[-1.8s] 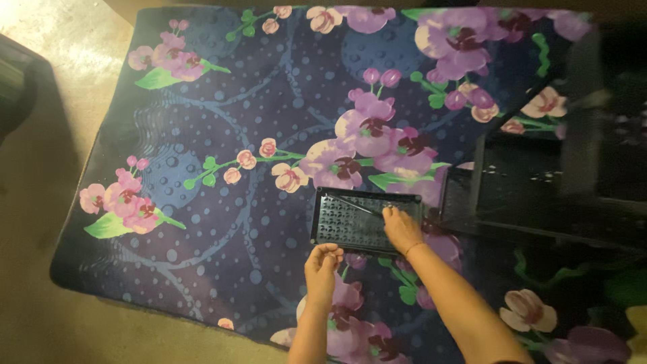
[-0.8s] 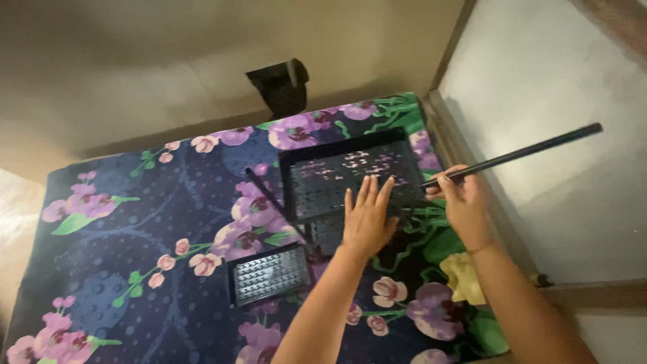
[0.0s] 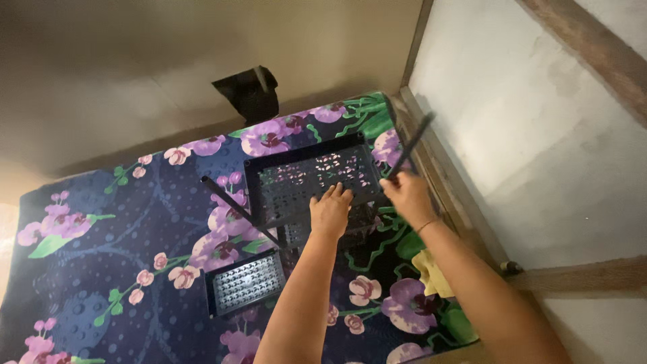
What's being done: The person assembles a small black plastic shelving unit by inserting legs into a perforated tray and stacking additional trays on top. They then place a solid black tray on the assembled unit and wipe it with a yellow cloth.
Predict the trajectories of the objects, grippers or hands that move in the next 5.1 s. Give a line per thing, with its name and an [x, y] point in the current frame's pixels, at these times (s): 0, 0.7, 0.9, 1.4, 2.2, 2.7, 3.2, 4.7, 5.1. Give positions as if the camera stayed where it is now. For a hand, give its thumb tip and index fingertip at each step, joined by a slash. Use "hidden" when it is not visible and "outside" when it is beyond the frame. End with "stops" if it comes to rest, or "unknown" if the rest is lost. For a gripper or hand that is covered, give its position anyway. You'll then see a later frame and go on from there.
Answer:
black plastic shelving unit: [311, 192] [311, 192] [311, 192] [311, 192] [328, 189] [330, 217] [329, 216] [347, 198] [362, 188]
black plastic leg rod: [408, 150] [394, 161] [390, 164] [391, 164] [412, 165] [305, 111] [261, 129] [244, 119] [253, 133]
left hand: [346, 208]/[348, 195] [349, 208]/[351, 196] [351, 207]/[352, 194] [349, 206]/[350, 183] [249, 193]/[251, 182] [257, 214]/[244, 208] [294, 237]/[291, 234] [307, 219]/[305, 229] [242, 263]/[246, 263]
right hand: [382, 183]/[390, 184] [413, 128]/[401, 140] [398, 112]/[405, 145] [401, 114]/[404, 145] [327, 206]/[334, 208] [342, 192]/[337, 193] [387, 149]/[381, 152] [379, 184]/[404, 161] [298, 213]/[309, 195]

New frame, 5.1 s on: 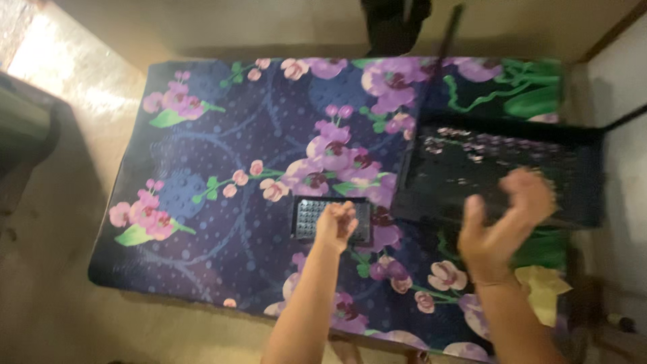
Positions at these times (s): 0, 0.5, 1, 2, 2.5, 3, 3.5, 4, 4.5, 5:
black plastic leg rod: hidden [330, 232] [331, 238] [373, 195] [514, 178] [470, 157] [409, 169] [427, 192] [403, 196] hidden
left hand: [337, 204]/[340, 206] [298, 221]/[303, 219] [287, 232]/[293, 229] [318, 217]/[319, 209] [385, 178]/[395, 169] [396, 178]/[406, 174] [391, 182]/[407, 176] [405, 185]/[408, 173] [396, 186]/[403, 172] [349, 196]/[351, 189]
right hand: [469, 197]/[500, 183] [348, 233]/[349, 225] [353, 242]/[353, 236] [345, 217]/[347, 218] [437, 176]/[432, 183] [408, 179]/[412, 184] [393, 192]/[397, 189] [471, 162]/[444, 177] [412, 157]/[410, 185] [370, 192]/[372, 184]

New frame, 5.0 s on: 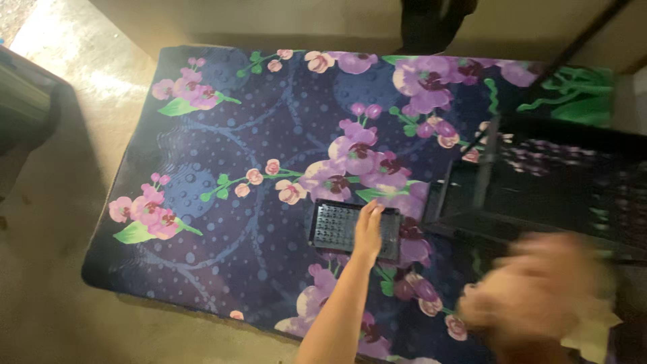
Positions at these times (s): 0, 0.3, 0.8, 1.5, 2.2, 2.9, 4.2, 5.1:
black plastic leg rod: hidden hidden [350, 205] [347, 214] [444, 263] outside outside outside
left hand: [375, 211]/[376, 202] [341, 236]/[338, 228] [335, 249]/[332, 239] [336, 247]/[336, 236] [390, 235]/[400, 242] [599, 269]/[621, 241] [573, 259]/[595, 245] [601, 286]/[633, 251]
right hand: [453, 226]/[455, 215] [366, 219]/[368, 212] [374, 225]/[374, 210] [361, 231]/[362, 223] [408, 266]/[411, 258] outside outside outside

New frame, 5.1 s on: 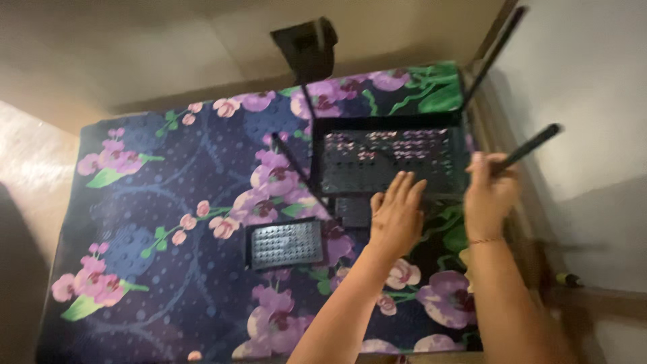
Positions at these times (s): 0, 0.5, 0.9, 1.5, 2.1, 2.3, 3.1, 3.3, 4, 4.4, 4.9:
black perforated tray: [285, 244] [285, 244] [285, 244] [298, 235] [255, 220] [227, 218] [360, 74] [400, 71] [404, 70] [406, 75] [427, 76]
left hand: [417, 213]/[421, 181] [319, 228]/[318, 209] [264, 257]/[257, 246] [264, 269]/[254, 264] [206, 253]/[205, 248] [170, 263]/[170, 254] [225, 143]/[221, 118] [276, 110]/[269, 91] [283, 93]/[286, 92] [285, 107]/[287, 102] [303, 145]/[306, 127]
right hand: [478, 156]/[484, 162] [375, 225]/[384, 225] [334, 234]/[339, 229] [337, 246]/[339, 245] [307, 225]/[310, 218] [294, 221]/[298, 208] [503, 120]/[526, 90] [526, 98]/[541, 72] [521, 86]/[524, 61] [522, 81]/[549, 40] [314, 147]/[286, 122]

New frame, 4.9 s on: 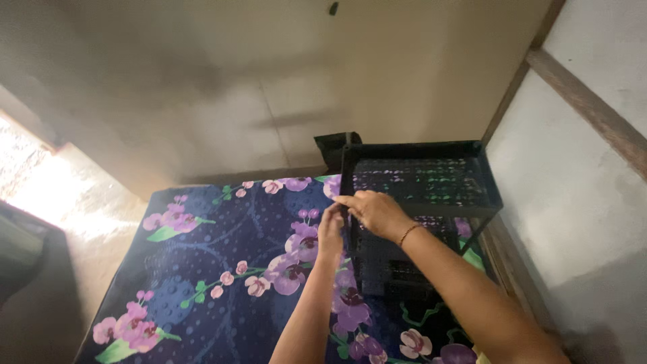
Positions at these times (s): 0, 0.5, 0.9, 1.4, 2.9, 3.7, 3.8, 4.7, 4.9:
black plastic shelving unit: [404, 253] [404, 253] [404, 253] [404, 253] [404, 253] [420, 254] [416, 250] [416, 241] [418, 243]
black perforated tray: [420, 180] [419, 184] [421, 182] [417, 177] [415, 189] [422, 198] [421, 198] [400, 172] [395, 172]
left hand: [339, 214]/[341, 203] [347, 219]/[343, 212] [335, 220]/[328, 198] [452, 211]/[463, 183] [460, 232]/[464, 223] [352, 210]/[338, 201] [346, 203]/[339, 194] [449, 208]/[450, 189] [442, 209]/[443, 191]
right hand: [351, 213]/[336, 197] [352, 214]/[336, 200] [353, 217]/[336, 199] [482, 232]/[492, 230] [489, 213]/[474, 216] [497, 232]/[486, 234] [495, 239]/[485, 232] [421, 240]/[423, 232] [451, 210]/[461, 200]

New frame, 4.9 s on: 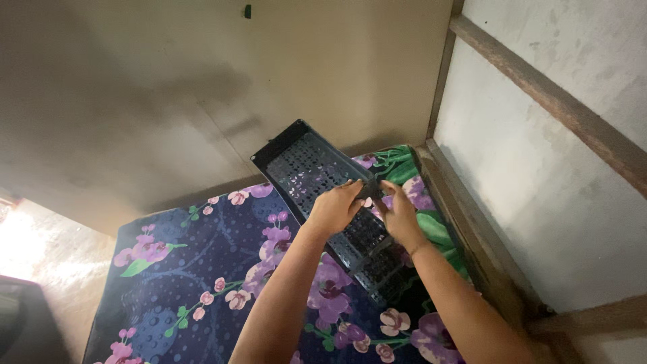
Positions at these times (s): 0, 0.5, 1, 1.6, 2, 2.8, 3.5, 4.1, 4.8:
black plastic shelving unit: [354, 238] [354, 239] [349, 235] [317, 236] [314, 235] [350, 243] [352, 241] [348, 243] [358, 237]
black perforated tray: [313, 175] [312, 180] [332, 169] [275, 201] [272, 206] [314, 193] [331, 196] [333, 194] [347, 189]
left hand: [361, 203]/[361, 184] [363, 215]/[362, 193] [348, 225]/[368, 202] [318, 200]/[306, 182] [309, 211]/[307, 199] [376, 195]/[381, 166] [394, 206]/[393, 180] [285, 204]/[254, 206] [307, 218]/[277, 199]
right hand: [377, 200]/[384, 188] [374, 206]/[370, 202] [376, 224]/[371, 213] [304, 268]/[302, 269] [343, 181]/[350, 162] [384, 194]/[384, 191] [392, 156]/[398, 162] [392, 175]/[401, 172] [399, 177]/[417, 164]

